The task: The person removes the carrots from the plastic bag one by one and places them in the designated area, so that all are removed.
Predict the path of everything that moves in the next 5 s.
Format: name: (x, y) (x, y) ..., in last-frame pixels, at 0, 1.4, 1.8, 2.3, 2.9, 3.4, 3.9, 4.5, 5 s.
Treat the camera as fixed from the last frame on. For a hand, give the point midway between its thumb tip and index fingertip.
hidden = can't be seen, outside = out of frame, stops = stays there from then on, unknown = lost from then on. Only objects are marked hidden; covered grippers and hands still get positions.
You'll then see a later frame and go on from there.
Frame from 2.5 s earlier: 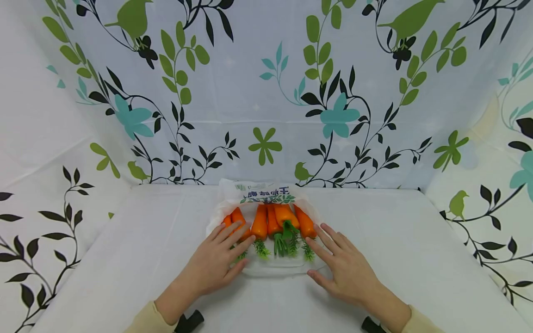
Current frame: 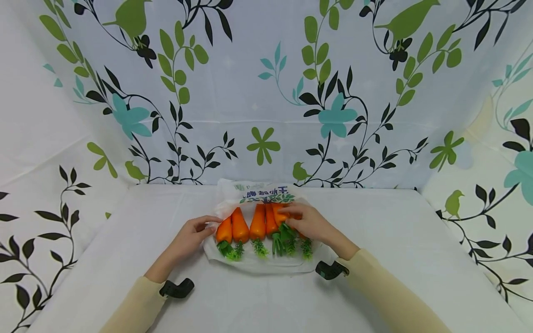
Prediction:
orange carrot with broad leaves: (281, 214) (286, 215) (296, 215) (316, 212) (340, 210) (340, 218) (336, 218) stops
right hand: (277, 216) (287, 222) (297, 222) (319, 220) (339, 217) (340, 223) (334, 226) (334, 222) (333, 217)

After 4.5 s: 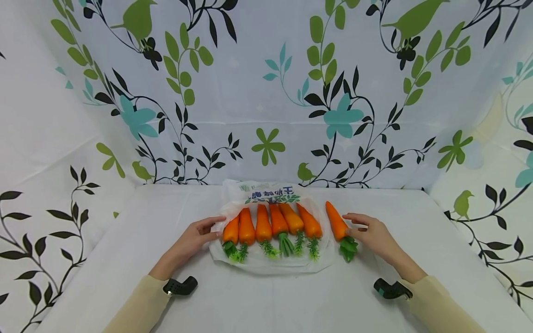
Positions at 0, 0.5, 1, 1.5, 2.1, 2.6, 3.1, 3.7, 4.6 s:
right hand: (339, 223) (338, 218) (324, 220) (307, 219) (301, 224) (301, 228) (302, 228) (303, 226) (320, 225)

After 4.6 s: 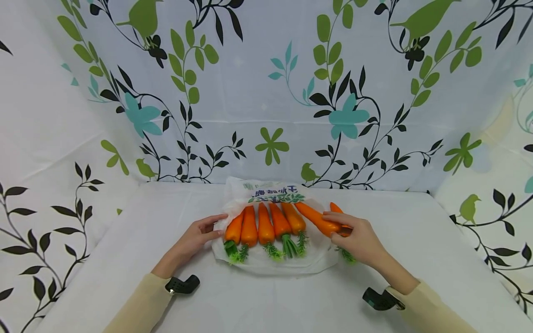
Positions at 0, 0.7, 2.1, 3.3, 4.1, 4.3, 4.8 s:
orange carrot with feathery leaves: (319, 219) (341, 224) (365, 224) (358, 225) stops
right hand: (323, 226) (347, 232) (366, 230) (363, 228) (350, 220) (342, 218) (317, 219)

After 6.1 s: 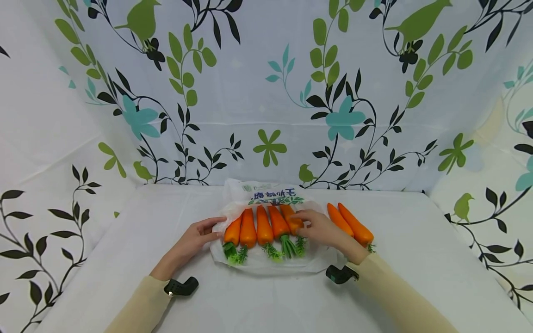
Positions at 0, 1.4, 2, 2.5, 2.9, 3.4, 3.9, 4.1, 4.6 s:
yellowish-orange carrot: (291, 218) (291, 223) (292, 221) (299, 221) (309, 222) (328, 232) (352, 230) (355, 229) (371, 226)
right hand: (288, 223) (291, 235) (292, 231) (299, 230) (312, 234) (334, 245) (357, 242) (360, 240) (374, 231)

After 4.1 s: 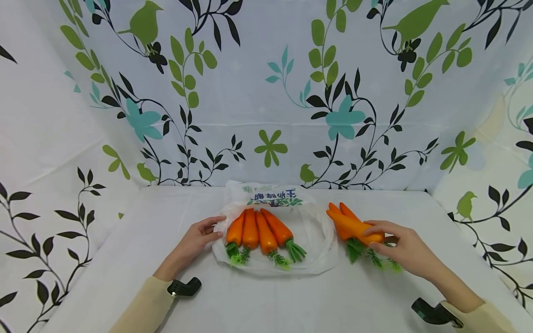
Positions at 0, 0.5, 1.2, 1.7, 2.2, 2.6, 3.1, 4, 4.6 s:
yellowish-orange carrot: (356, 228) (371, 225) (383, 224) (379, 226) (374, 226) stops
right hand: (361, 239) (375, 230) (384, 229) (380, 232) (375, 234) (374, 233) (377, 229) (348, 226) (317, 228)

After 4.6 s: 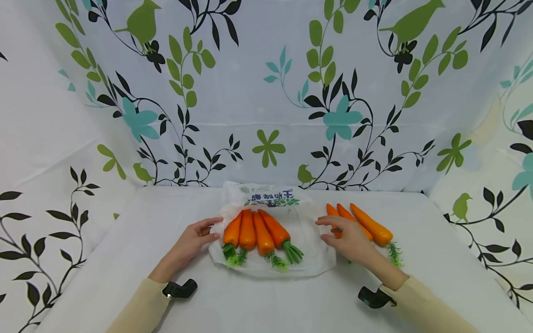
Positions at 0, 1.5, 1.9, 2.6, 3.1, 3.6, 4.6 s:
orange carrot with cut green stalks: (275, 228) (273, 228) (273, 228) (277, 229) (279, 230) (281, 230) (285, 235)
right hand: (314, 229) (271, 235) (270, 235) (273, 237) (275, 237) (275, 236) (282, 240)

